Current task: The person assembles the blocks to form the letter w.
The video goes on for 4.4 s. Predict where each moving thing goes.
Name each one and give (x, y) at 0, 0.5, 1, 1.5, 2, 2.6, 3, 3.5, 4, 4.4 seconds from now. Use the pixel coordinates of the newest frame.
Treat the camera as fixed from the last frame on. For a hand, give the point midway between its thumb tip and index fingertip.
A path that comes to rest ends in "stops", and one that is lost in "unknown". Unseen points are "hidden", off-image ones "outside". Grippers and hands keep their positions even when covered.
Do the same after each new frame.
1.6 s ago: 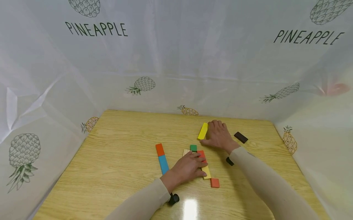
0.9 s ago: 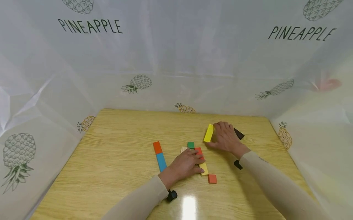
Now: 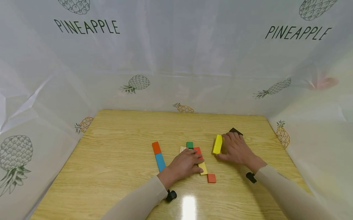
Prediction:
long yellow block: (217, 144) (222, 153) (221, 158) (220, 163) stops
right hand: (222, 147) (226, 156) (225, 162) (223, 166) (222, 167) (222, 168) (222, 168) (222, 168) (224, 160) (235, 144)

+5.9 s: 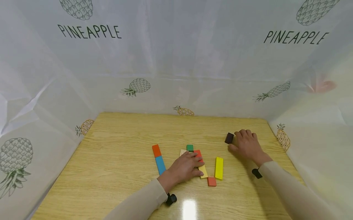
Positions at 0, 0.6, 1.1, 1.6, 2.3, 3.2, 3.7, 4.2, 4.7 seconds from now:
black rectangular block: (229, 138) (229, 138) (229, 138) (225, 143) (221, 147) (220, 150) stops
right hand: (236, 142) (234, 140) (234, 141) (230, 145) (225, 150) (224, 151) stops

